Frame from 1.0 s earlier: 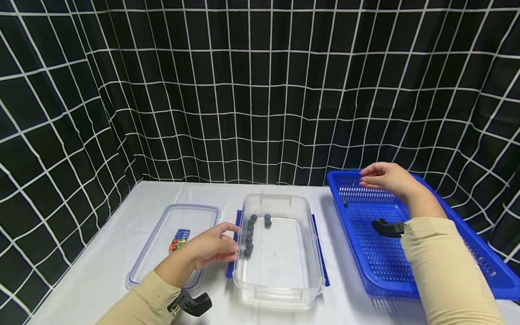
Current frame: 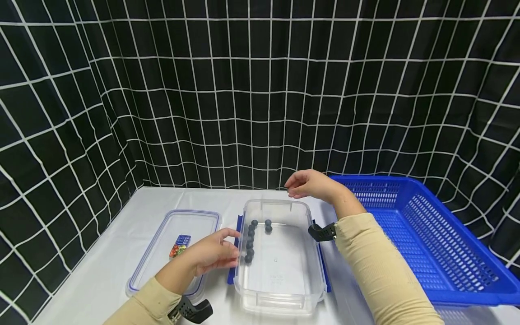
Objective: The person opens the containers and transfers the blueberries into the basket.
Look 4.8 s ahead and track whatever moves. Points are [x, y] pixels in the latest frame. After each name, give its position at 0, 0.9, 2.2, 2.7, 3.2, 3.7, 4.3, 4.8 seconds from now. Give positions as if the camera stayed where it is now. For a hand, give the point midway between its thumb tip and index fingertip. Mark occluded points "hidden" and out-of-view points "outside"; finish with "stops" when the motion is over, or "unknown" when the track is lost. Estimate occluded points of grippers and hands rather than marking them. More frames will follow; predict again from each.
blueberry: [268, 228] [268, 228] [268, 228] [267, 237] [267, 233] [271, 216] [309, 188] [349, 185]
right hand: [297, 188] [276, 203] [277, 225] [279, 231] [280, 226] [283, 211] [315, 187] [351, 183]

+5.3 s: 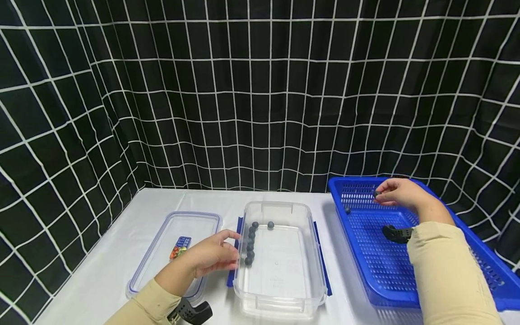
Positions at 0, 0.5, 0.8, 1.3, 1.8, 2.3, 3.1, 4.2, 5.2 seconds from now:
blueberry: [376, 193] [386, 199] [387, 199] [344, 214] stops
right hand: [376, 195] [384, 200] [387, 199] [389, 197] [390, 193] [384, 181] [323, 174] [281, 212] [274, 221]

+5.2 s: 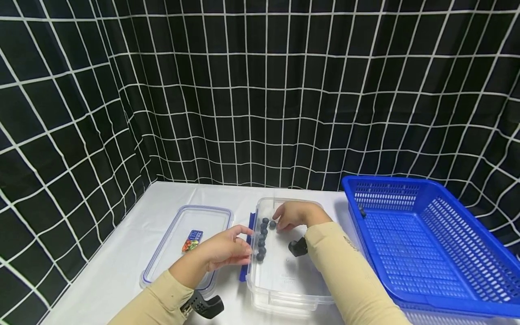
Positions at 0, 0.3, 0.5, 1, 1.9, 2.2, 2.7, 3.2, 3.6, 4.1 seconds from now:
blueberry: [273, 225] [275, 228] [276, 230] [278, 234] [273, 217] [279, 208] [297, 192] [335, 182] [379, 185] [402, 197]
right hand: [285, 219] [285, 222] [286, 224] [290, 228] [284, 212] [288, 204] [305, 191] [339, 181] [378, 182] [401, 192]

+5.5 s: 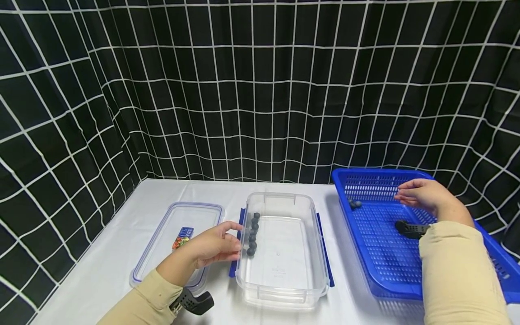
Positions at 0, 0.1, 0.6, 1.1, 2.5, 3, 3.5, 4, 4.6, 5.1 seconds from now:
right hand: [395, 189] [395, 188] [391, 180] [361, 161] [269, 191] [271, 206] [272, 211] [268, 213] [266, 210] [266, 207]

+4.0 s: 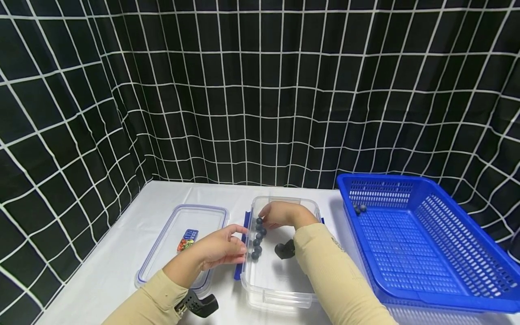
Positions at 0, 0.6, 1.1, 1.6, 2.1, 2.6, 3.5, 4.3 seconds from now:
blueberry: [259, 220] [258, 216] [257, 214] [264, 199] [292, 182] [330, 170] [402, 189] hidden
right hand: [272, 217] [270, 214] [270, 210] [276, 197] [302, 181] [336, 171] [402, 186] [414, 196]

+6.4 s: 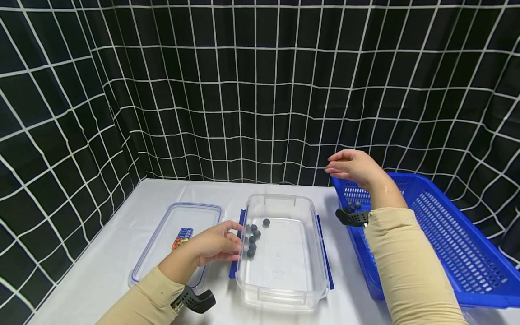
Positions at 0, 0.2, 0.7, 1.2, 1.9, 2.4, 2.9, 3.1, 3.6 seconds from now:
blueberry: [266, 222] [266, 222] [266, 222] [266, 222] [266, 222] [266, 230] [265, 224] [262, 219] [266, 200]
right hand: [334, 162] [318, 165] [287, 178] [274, 198] [277, 215] [279, 224] [277, 219] [274, 213] [278, 196]

